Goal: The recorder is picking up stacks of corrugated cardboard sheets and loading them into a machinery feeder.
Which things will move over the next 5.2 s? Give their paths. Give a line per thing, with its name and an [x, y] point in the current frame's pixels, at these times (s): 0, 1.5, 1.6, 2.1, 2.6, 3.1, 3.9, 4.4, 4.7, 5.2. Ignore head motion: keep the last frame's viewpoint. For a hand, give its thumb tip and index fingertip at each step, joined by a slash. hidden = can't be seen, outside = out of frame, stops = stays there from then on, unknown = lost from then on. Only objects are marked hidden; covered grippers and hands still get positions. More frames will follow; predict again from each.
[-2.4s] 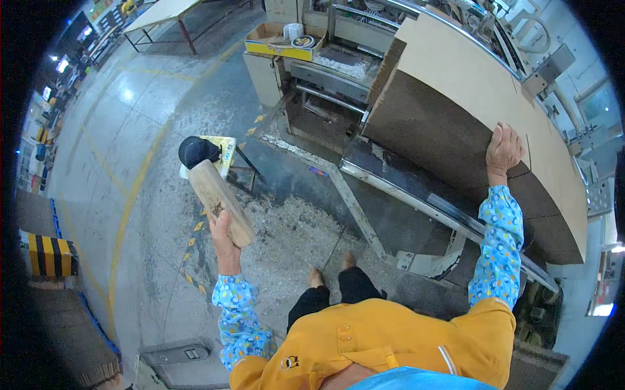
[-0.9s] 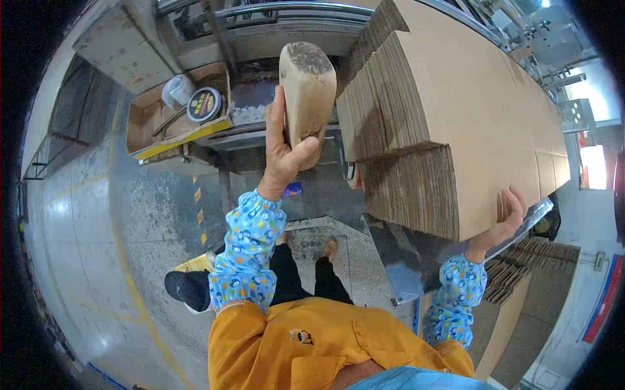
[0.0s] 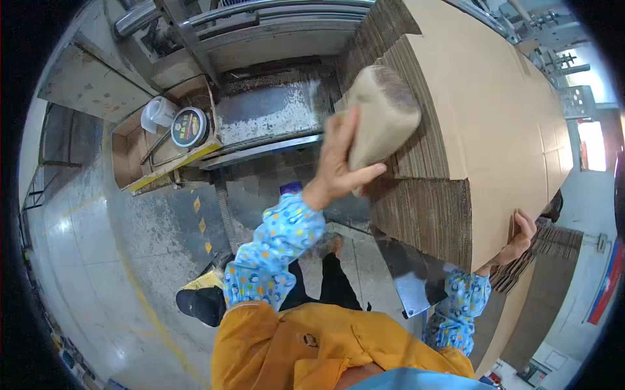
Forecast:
wooden block: [379, 122] [265, 100] stops
stack of corrugated cardboard sheets: [469, 136] [464, 112] [465, 111] [462, 119] [470, 115] [470, 115] [470, 115] [485, 130] [481, 130] [491, 127]
left hand: [377, 173]/[347, 106] [380, 123]/[361, 99] [393, 123]/[373, 101] [391, 123]/[369, 100] [458, 260]/[468, 248] [444, 219]/[445, 226] [459, 254]/[457, 250] [457, 206]/[447, 204] [443, 198]/[431, 199] [444, 196]/[433, 198]
right hand: [522, 235]/[520, 217] [484, 210]/[468, 195] [475, 203]/[459, 187] [474, 208]/[463, 186] [481, 300]/[478, 291] [464, 310]/[460, 307] [521, 240]/[518, 238] [506, 183]/[504, 179] [500, 181]/[500, 176] [499, 177]/[497, 176]

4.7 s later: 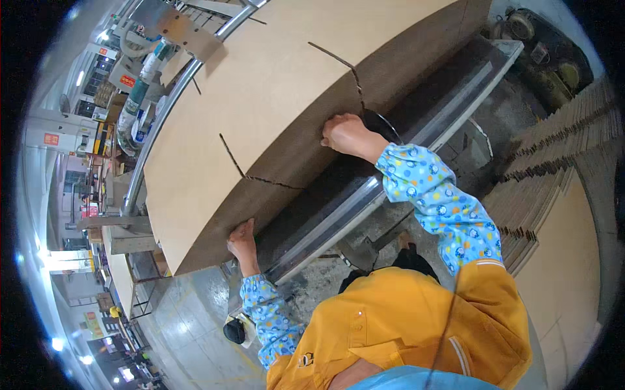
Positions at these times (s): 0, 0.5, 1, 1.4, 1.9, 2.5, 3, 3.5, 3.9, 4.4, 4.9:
stack of corrugated cardboard sheets: [288, 117] [281, 109] [275, 117] [283, 141] [283, 141] [265, 144] [267, 98] [279, 90] [292, 74] [299, 65] [301, 63]
left hand: [250, 220]/[248, 225] [248, 219]/[245, 224] [217, 234]/[213, 243] [213, 252]/[201, 258] [208, 263]/[200, 260] [219, 241]/[208, 236] [236, 229]/[221, 235] [247, 234]/[230, 233] [243, 239]/[228, 238] [237, 244]/[219, 234] [235, 250]/[224, 234]
right hand: [324, 144]/[329, 136] [318, 143]/[324, 140] [321, 137]/[326, 133] [345, 139]/[346, 132] [372, 144]/[370, 140] [298, 182]/[299, 180] [260, 188]/[277, 190] [249, 203]/[262, 203] [261, 216]/[268, 210] [269, 198]/[284, 192] [261, 198]/[278, 193]

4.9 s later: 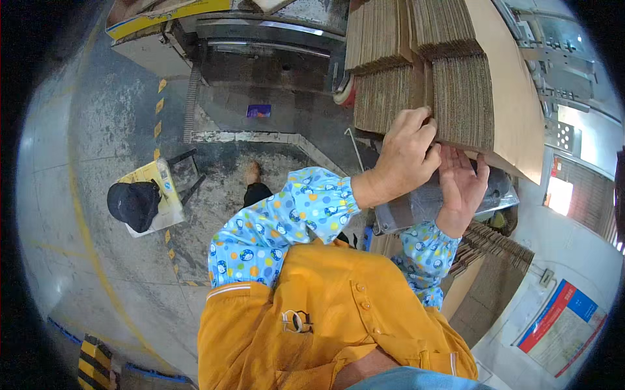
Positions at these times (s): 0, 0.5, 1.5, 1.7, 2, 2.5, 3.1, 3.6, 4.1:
stack of corrugated cardboard sheets: [483, 83] [484, 84] [478, 87] [468, 88] [471, 84] [473, 83] [479, 79] [480, 75] [475, 79]
left hand: [435, 150]/[434, 122] [436, 138]/[437, 121] [443, 109]/[431, 97] [433, 109]/[415, 97] [436, 116]/[414, 98] [413, 108]/[413, 92] [418, 104]/[418, 94] [416, 96]/[424, 90] [417, 95]/[414, 95]

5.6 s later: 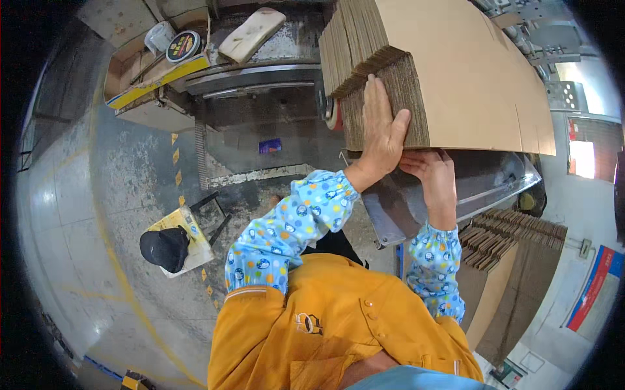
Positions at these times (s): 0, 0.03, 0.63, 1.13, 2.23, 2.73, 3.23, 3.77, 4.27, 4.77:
stack of corrugated cardboard sheets: [439, 78] [440, 76] [452, 92] [445, 110] [478, 111] [474, 110] [465, 105] [472, 109] [471, 107] [468, 103]
left hand: [406, 114]/[376, 80] [406, 114]/[376, 80] [377, 107]/[361, 80] [364, 132]/[347, 108] [255, 131]/[244, 121] [239, 138]/[220, 130] [224, 139]/[201, 135] [241, 128]/[217, 122] [250, 129]/[226, 121] [247, 128]/[220, 119]
right hand: [426, 147]/[418, 141] [423, 146]/[416, 140] [418, 150]/[412, 141] [484, 248]/[481, 242] [528, 146]/[519, 146] [529, 144]/[520, 145] [528, 143]/[519, 145] [532, 146]/[522, 146] [528, 143]/[518, 144] [526, 139]/[517, 142]

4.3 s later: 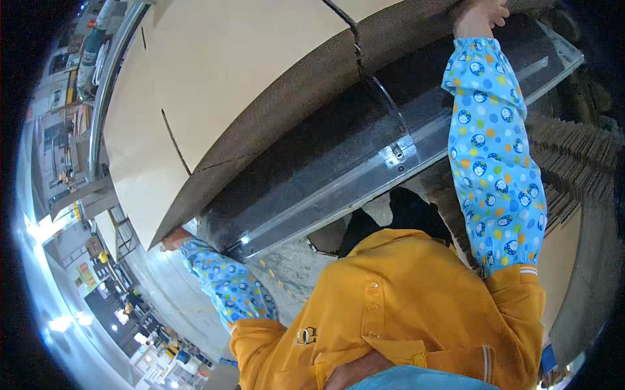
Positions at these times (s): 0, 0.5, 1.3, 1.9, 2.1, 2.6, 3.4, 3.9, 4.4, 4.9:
stack of corrugated cardboard sheets: [249, 78] [247, 75] [237, 122] [242, 168] [234, 175] [229, 177] [203, 210] [146, 192] [135, 200] [138, 194]
left hand: [172, 221]/[162, 224] [174, 218]/[162, 222] [170, 230]/[165, 228] [189, 224]/[179, 220] [182, 224]/[170, 222] [189, 218]/[175, 213] [171, 220]/[161, 223] [196, 223]/[172, 218] [174, 238]/[156, 226] [184, 240]/[161, 227]
right hand: outside/[499, 7] outside/[492, 4] [477, 5]/outside [379, 218]/[384, 206] [371, 229]/[373, 218] [315, 229]/[311, 221] [215, 230]/[211, 224] [189, 214]/[192, 196] [177, 230]/[179, 217] [181, 227]/[187, 212]

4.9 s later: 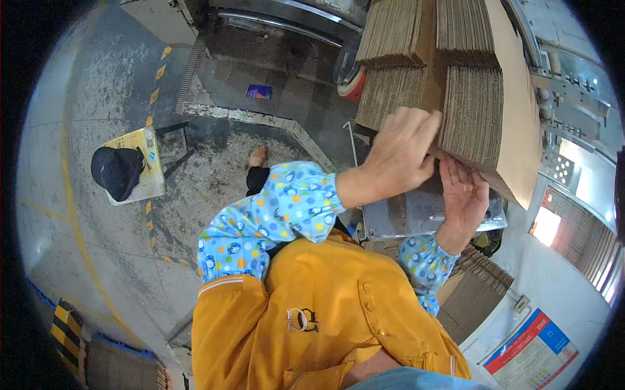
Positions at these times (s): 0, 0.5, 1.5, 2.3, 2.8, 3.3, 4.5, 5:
stack of corrugated cardboard sheets: [488, 97] [491, 95] [487, 95] [483, 85] [476, 87] [479, 88] [469, 81] [460, 78]
left hand: [429, 156]/[438, 115] [433, 164]/[443, 139] [437, 130]/[445, 123] [427, 113]/[436, 101] [399, 99]/[407, 84] [403, 108]/[403, 94] [418, 81]/[413, 77] [402, 80]/[397, 76]
right hand: [480, 173]/[468, 158] [485, 177]/[473, 160] [455, 178]/[441, 164] [473, 169]/[462, 153] [461, 162]/[457, 142] [467, 163]/[464, 144] [472, 164]/[449, 135] [460, 156]/[434, 130]

